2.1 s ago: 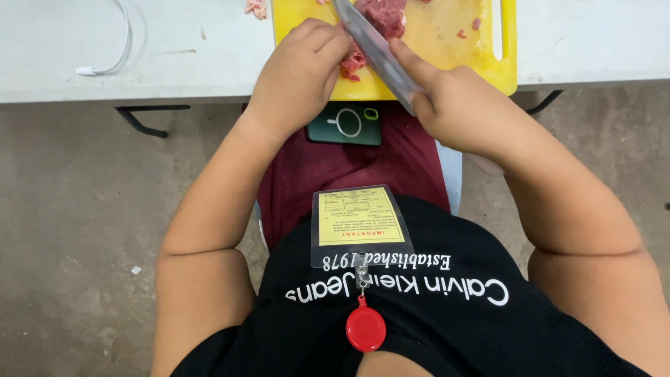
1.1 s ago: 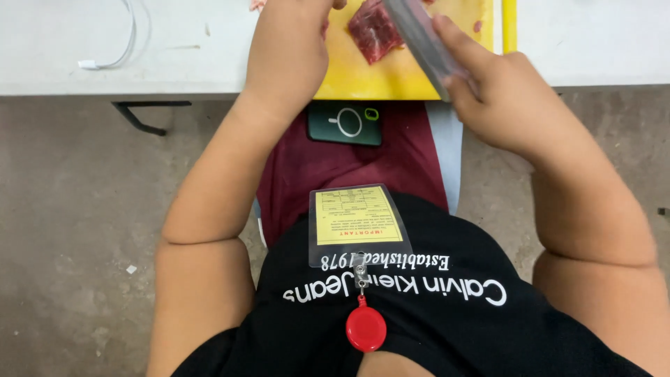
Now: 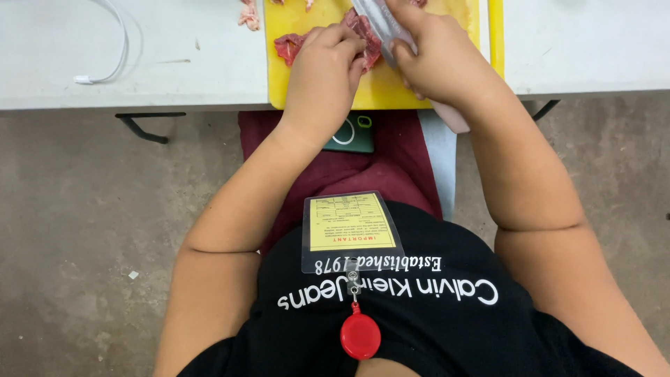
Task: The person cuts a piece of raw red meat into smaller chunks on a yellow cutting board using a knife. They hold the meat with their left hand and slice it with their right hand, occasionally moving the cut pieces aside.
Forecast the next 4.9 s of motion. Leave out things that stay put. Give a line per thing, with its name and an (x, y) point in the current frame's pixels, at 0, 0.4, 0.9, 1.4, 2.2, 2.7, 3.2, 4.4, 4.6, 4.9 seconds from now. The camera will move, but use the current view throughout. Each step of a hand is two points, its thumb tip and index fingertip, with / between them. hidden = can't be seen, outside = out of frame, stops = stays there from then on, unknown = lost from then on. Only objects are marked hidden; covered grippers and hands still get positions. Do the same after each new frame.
kitchen knife with pink handle: (383, 27) (388, 47) (391, 55) (394, 65) (378, 49) (386, 65) (381, 68) (387, 75) (396, 90) (375, 58)
large piece of raw red meat: (363, 38) (363, 41) (362, 42) (359, 42) (352, 38) (359, 45) (362, 47) (382, 29) (383, 34) (384, 24)
left hand: (360, 59)/(366, 47) (359, 59)/(363, 49) (356, 61)/(353, 32) (353, 59)/(347, 31) (350, 59)/(345, 34) (348, 55)/(349, 43) (343, 55)/(346, 61) (360, 64)/(373, 54) (368, 69)/(366, 66) (362, 71)/(369, 56)
right hand: (406, 47)/(381, 2) (403, 61)/(380, 12) (401, 61)/(378, 22) (407, 77)/(383, 21) (394, 57)/(362, 25) (395, 77)/(379, 17) (391, 78)/(375, 20) (412, 102)/(391, 46) (423, 114)/(399, 61) (395, 79)/(372, 26)

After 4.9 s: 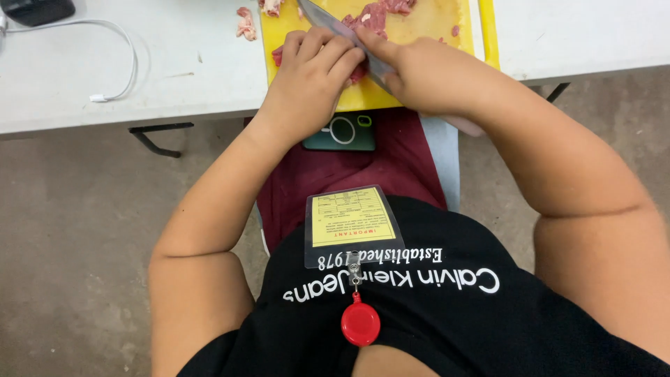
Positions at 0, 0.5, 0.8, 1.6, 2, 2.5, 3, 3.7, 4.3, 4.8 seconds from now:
kitchen knife with pink handle: (364, 57) (418, 106) (469, 94) (386, 22) (409, 34) (386, 30) (377, 63) (364, 56) (357, 70) (363, 77)
large piece of raw red meat: (368, 23) (364, 34) (362, 37) (366, 43) (371, 41) (370, 49) (352, 53) (354, 39) (361, 37) (361, 37)
left hand: (352, 70)/(358, 55) (344, 77)/(358, 57) (336, 80)/(342, 68) (365, 55)/(362, 32) (384, 66)/(359, 27) (361, 52)/(362, 40) (343, 52)/(346, 41) (336, 52)/(337, 50) (334, 54)/(336, 49) (332, 49)/(333, 42)
right hand: (385, 75)/(360, 27) (458, 138)/(429, 91) (504, 139)/(483, 76) (401, 36)/outside (422, 51)/outside (405, 51)/outside (395, 91)/(383, 32) (380, 81)/(371, 25) (380, 100)/(365, 46) (389, 110)/(373, 56)

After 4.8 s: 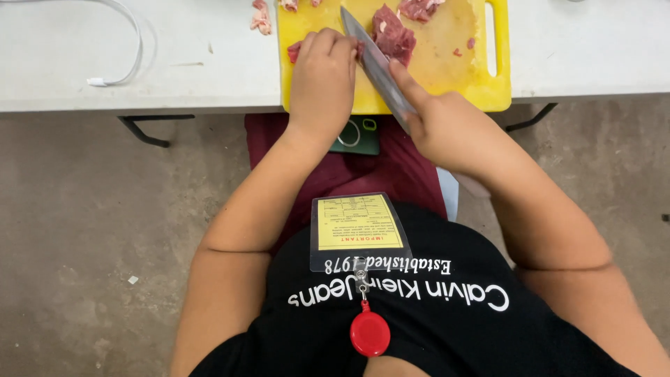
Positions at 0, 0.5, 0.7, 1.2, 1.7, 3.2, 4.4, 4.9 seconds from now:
kitchen knife with pink handle: (384, 80) (421, 62) (404, 45) (399, 65) (393, 65) (411, 56) (406, 44) (417, 71)
large piece of raw red meat: (393, 37) (393, 37) (385, 49) (389, 42) (396, 35) (393, 45) (395, 43) (401, 39)
left hand: (354, 49)/(355, 42) (369, 54)/(375, 42) (370, 56)/(377, 47) (364, 55)/(370, 48) (363, 53)/(367, 47) (387, 44)/(384, 38) stops
right hand: (409, 116)/(396, 59) (447, 104)/(438, 42) (429, 78)/(416, 20) (414, 93)/(410, 35) (412, 100)/(405, 42) (426, 88)/(423, 26) (425, 78)/(413, 13) (435, 98)/(425, 40)

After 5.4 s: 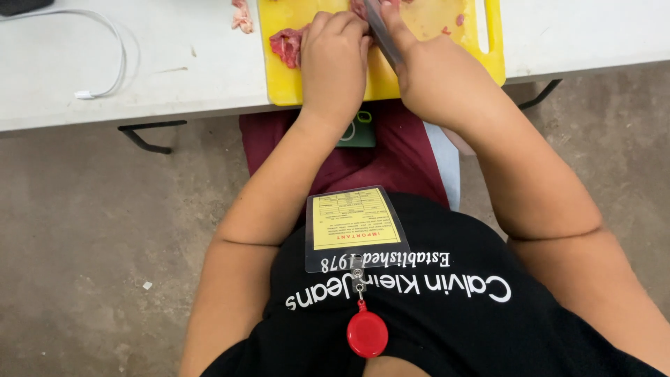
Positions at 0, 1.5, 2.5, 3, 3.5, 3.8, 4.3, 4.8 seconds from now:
kitchen knife with pink handle: (383, 36) (464, 41) (404, 74) (482, 85) (529, 46) (446, 35) (407, 6) (405, 10)
large piece of raw red meat: (363, 13) (394, 22) (396, 40) (404, 41) (390, 30) (399, 20) (394, 32) (391, 33)
left hand: (365, 37)/(366, 33) (371, 36)/(369, 17) (351, 32)/(355, 29) (331, 29)/outside (363, 10)/outside (386, 30)/(384, 19) (383, 50)/(389, 33) (382, 52)/(385, 39)
right hand: (408, 65)/(387, 4) (496, 86)/(476, 12) (453, 125)/(416, 69) (507, 130)/(497, 55) (528, 96)/(540, 29) (462, 68)/(457, 3) (428, 38)/outside (423, 40)/outside

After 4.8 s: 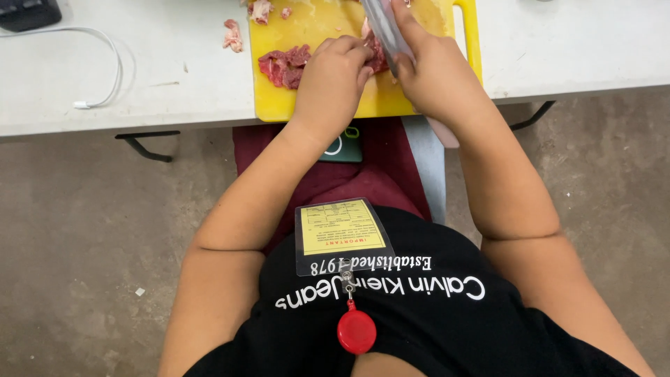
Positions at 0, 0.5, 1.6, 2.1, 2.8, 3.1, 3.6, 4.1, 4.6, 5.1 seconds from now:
kitchen knife with pink handle: (387, 31) (389, 39) (383, 54) (384, 60) (379, 67) (379, 67) (392, 85) (427, 100) (431, 33) (428, 54)
large piece of raw red meat: (376, 52) (373, 52) (372, 50) (372, 47) (378, 28) (360, 38) (365, 41) (363, 34) stops
left hand: (367, 70)/(371, 57) (365, 70)/(368, 58) (360, 64)/(363, 65) (360, 67)/(364, 65) (360, 63)/(359, 56) (352, 58)/(357, 50) (351, 56)/(351, 46) (328, 53)/(333, 52) (341, 54)/(343, 41) (325, 48)/(345, 35)
right hand: (404, 59)/outside (403, 63)/(390, 7) (398, 79)/(381, 23) (399, 83)/(381, 28) (402, 98)/(386, 48) (398, 85)/(375, 33) (421, 111)/(397, 63) (483, 126)/(441, 86) (449, 58)/outside (437, 92)/(444, 32)

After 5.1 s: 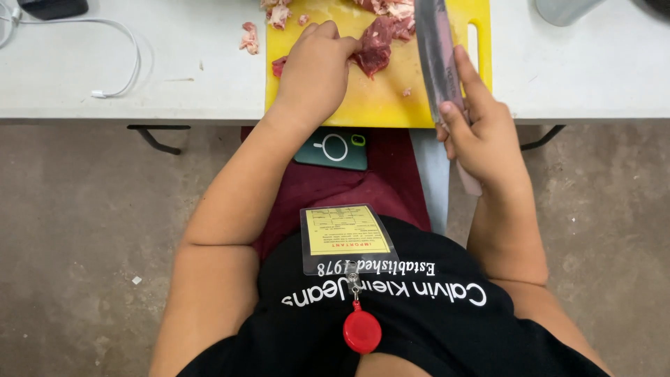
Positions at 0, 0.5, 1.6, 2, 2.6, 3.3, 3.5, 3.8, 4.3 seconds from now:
kitchen knife with pink handle: (440, 69) (365, 63) (430, 77) (460, 68) (476, 72) (422, 50) (416, 51) (417, 42) (414, 66)
large piece of raw red meat: (375, 46) (375, 46) (394, 71) (400, 71) (390, 61) (391, 71) (395, 66) (404, 72) (397, 74)
left hand: (339, 55)/(359, 45) (346, 63)/(350, 60) (384, 89)/(383, 58) (394, 88)/(398, 47) (393, 81)/(386, 36) (363, 63)/(375, 48) (367, 62)/(379, 42) (394, 69)/(398, 56) (392, 72)/(391, 63)
right hand: (446, 107)/(456, 49) (404, 110)/(379, 54) (440, 119)/(450, 62) (465, 96)/(485, 37) (480, 97)/(505, 45) (439, 69)/(429, 14) (435, 67)/(424, 18) (431, 55)/(413, 7) (433, 84)/(416, 34)

